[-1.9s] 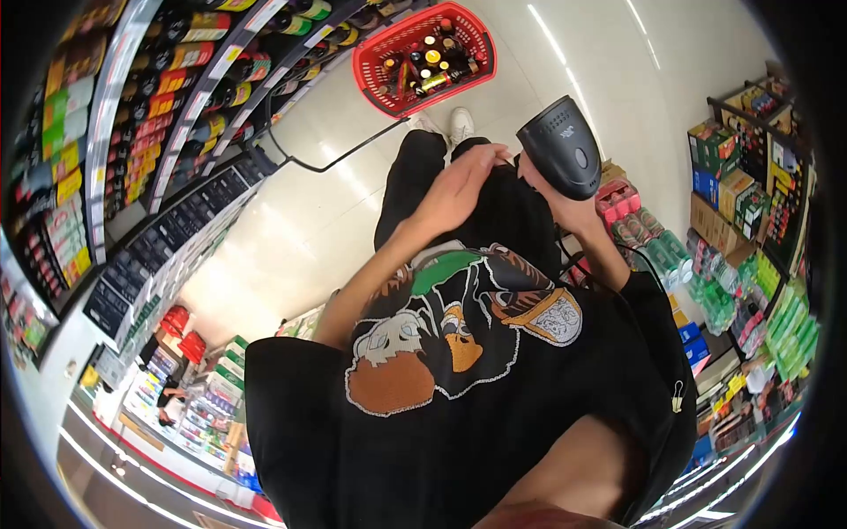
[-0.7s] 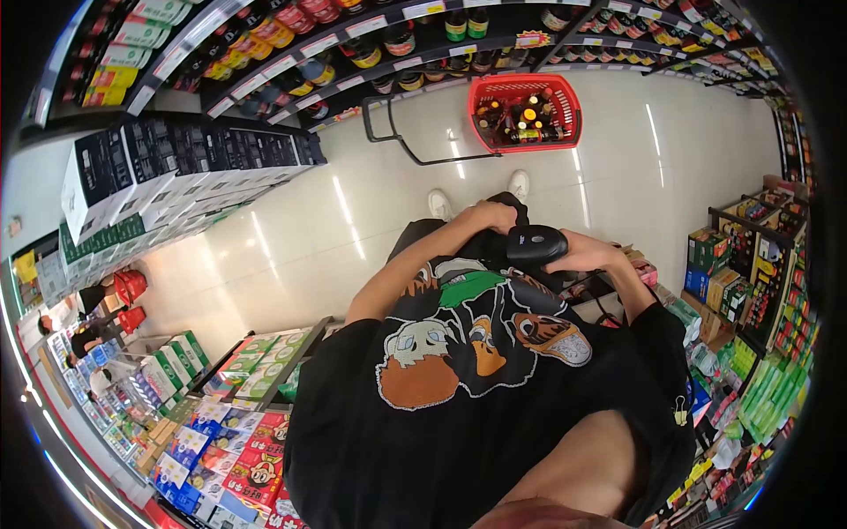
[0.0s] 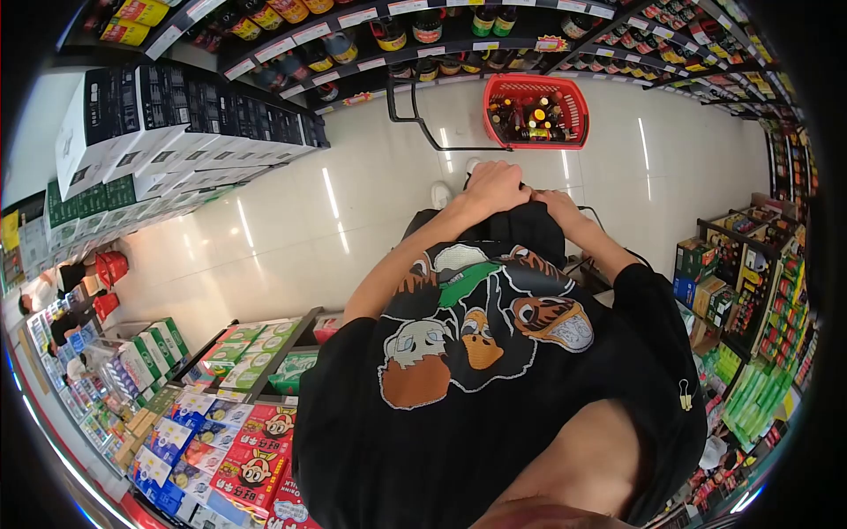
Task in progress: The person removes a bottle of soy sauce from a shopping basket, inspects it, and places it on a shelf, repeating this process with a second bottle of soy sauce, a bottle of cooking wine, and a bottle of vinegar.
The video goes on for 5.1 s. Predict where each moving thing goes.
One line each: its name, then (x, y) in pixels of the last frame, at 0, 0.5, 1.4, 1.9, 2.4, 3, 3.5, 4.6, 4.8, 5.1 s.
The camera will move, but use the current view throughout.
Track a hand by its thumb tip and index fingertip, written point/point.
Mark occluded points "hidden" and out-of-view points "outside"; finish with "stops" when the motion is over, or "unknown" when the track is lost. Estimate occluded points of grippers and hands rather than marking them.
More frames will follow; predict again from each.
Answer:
dark sauce bottle with purple label and gold cap: (543, 134) (543, 134) (543, 134) (543, 134) (542, 136) (546, 135) (572, 144) (699, 110) (698, 110) (659, 115)
left hand: (526, 190)/(508, 188) (553, 213)/(536, 207) (543, 153)/(541, 153) (526, 138)/(514, 133) (528, 139)/(517, 138) (528, 139)/(518, 135) (547, 127)/(547, 140) (670, 113)/(686, 147) (679, 125)/(684, 144) (655, 148)/(640, 142)
right hand: (534, 214)/(523, 195) (562, 225)/(553, 200) (583, 145)/(581, 137) (562, 139)/(559, 126) (559, 144)/(560, 133) (566, 147)/(567, 138) (595, 155)/(596, 152) (706, 66)/(687, 56) (701, 62)/(680, 53) (662, 60)/(628, 62)

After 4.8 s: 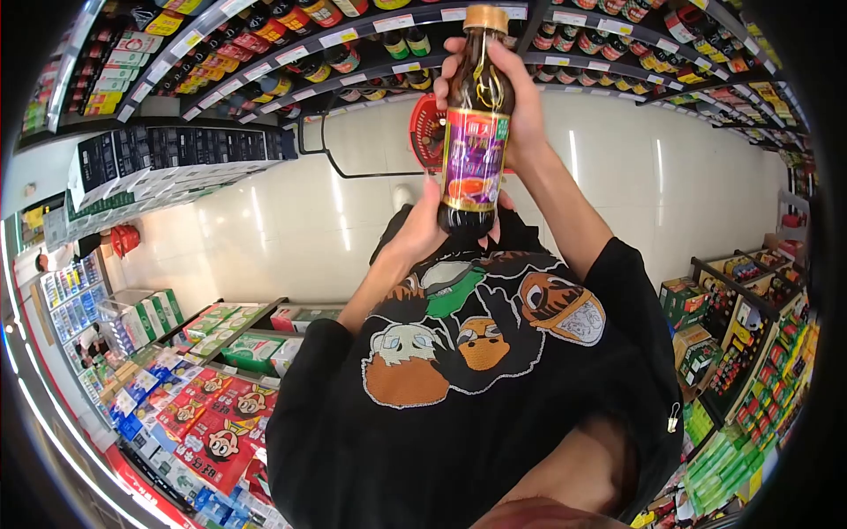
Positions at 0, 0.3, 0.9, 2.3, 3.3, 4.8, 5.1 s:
dark sauce bottle with purple label and gold cap: (476, 135) (332, 179) (197, 253) (160, 134) hidden hidden hidden
left hand: (438, 167)/(498, 186) (337, 216)/(393, 195) (211, 256)/(215, 236) (163, 130)/(159, 125) (171, 88)/(165, 87) (122, 206)/(119, 207) (127, 190)/(121, 184)
right hand: (495, 46)/(448, 49) (322, 105)/(300, 124) (184, 233)/(187, 234) (177, 117)/(176, 124) (182, 102)/(184, 109) (132, 176)/(146, 147) (136, 181)/(152, 139)

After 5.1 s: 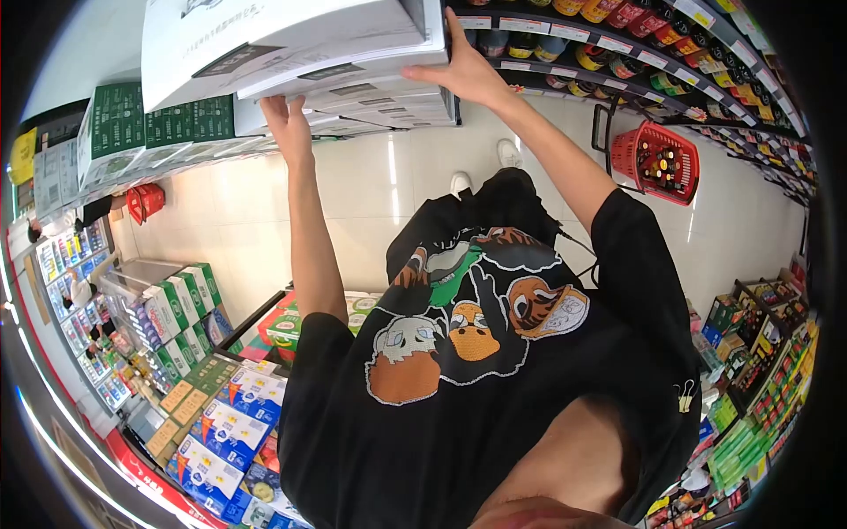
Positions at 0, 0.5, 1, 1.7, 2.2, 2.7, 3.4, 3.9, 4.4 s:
stack of white and navy milk cartons: (291, 46) (289, 32) (292, 24) (296, 24) (285, 29) (288, 20) (297, 8) stops
left hand: (299, 96)/(274, 80) (294, 90)/(290, 80) (292, 93)/(287, 79) (247, 86)/(249, 71) (230, 67)/(237, 52) (231, 66)/(241, 49) (249, 97)/(262, 82) stops
right hand: (404, 80)/(449, 20) (400, 75)/(452, 12) (398, 77)/(454, 14) (441, 3)/(442, 2) outside outside outside outside outside

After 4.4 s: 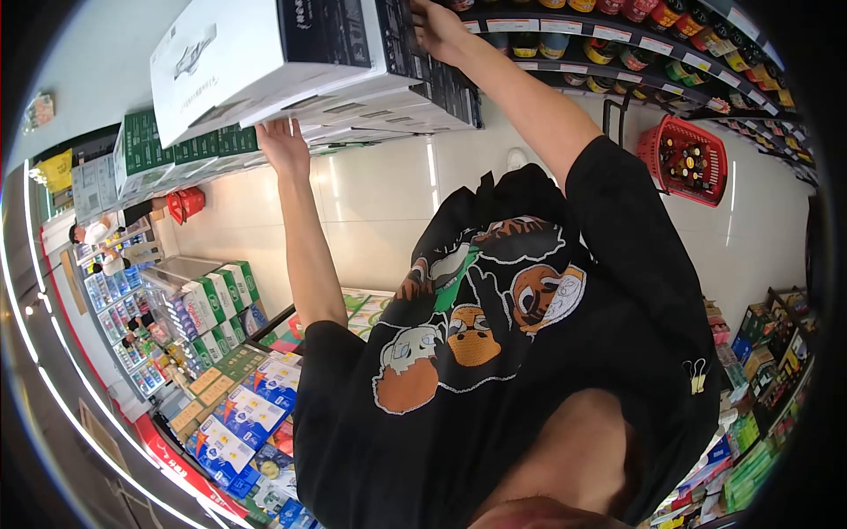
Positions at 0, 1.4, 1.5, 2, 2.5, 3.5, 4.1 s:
soy sauce bottle with yellow label and red cap: hidden hidden hidden hidden (768, 197) hidden (711, 180)
left hand: (255, 121)/(272, 106) (630, 286)/(626, 268) (662, 290)/(659, 275) (725, 282)/(722, 271) (747, 241)/(743, 233) (703, 179)/(700, 189) (699, 185)/(699, 186)
right hand: outside/(399, 9) (661, 270)/(652, 259) (684, 277)/(675, 267) (748, 268)/(742, 261) (768, 245)/(763, 241) (749, 228)/(748, 226) (747, 229)/(746, 226)

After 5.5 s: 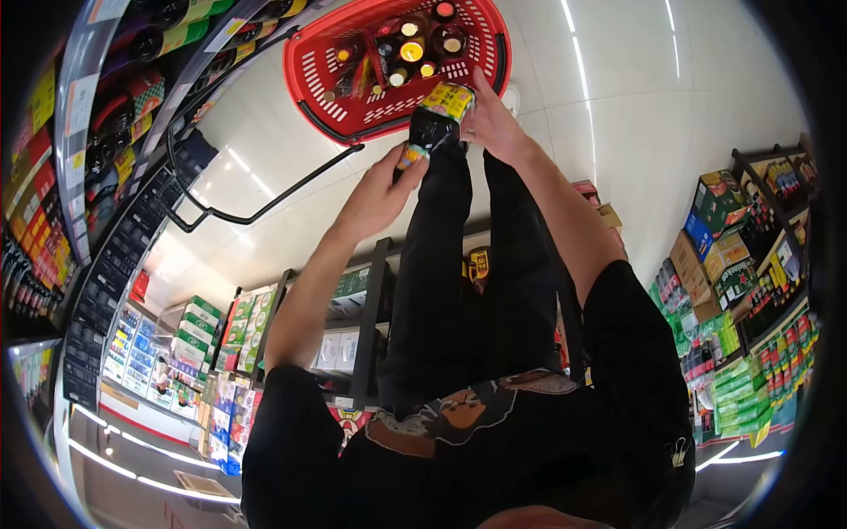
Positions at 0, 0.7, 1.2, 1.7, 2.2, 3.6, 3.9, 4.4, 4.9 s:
soy sauce bottle with yellow label and red cap: (435, 122) outside hidden hidden hidden hidden hidden hidden hidden
left hand: (424, 164)/(419, 160) outside unknown
right hand: (482, 73)/(446, 92) (595, 494)/(564, 460) unknown

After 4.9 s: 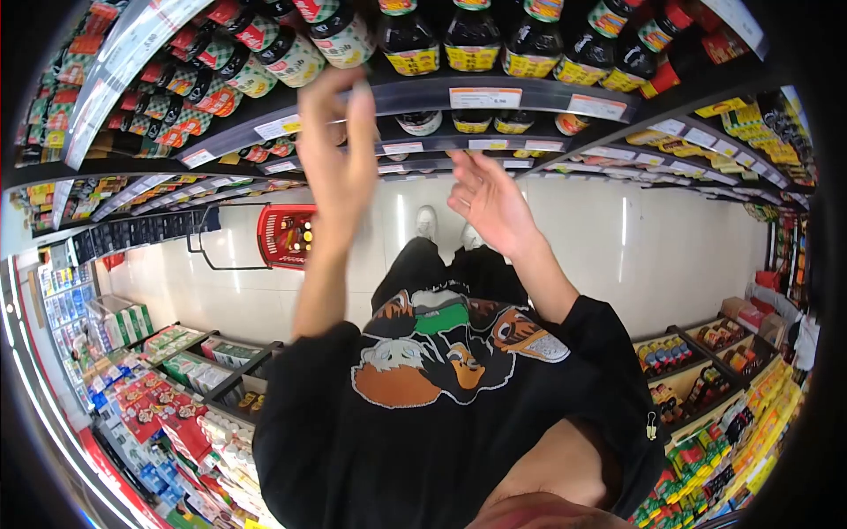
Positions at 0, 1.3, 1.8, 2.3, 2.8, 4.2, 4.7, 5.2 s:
left hand: (370, 96)/(358, 77) (258, 70)/(219, 51) (267, 46)/(241, 33) (258, 57)/(223, 39) (320, 259)/(323, 259) (298, 276)/(299, 277) (318, 245)/(312, 248) (315, 251)/(314, 252)
right hand: (484, 157)/(455, 157) (269, 36)/outside (299, 13)/outside (290, 20)/outside (302, 227)/(300, 219) (264, 283)/(266, 286) (305, 274)/(305, 276) (312, 274)/(313, 276)

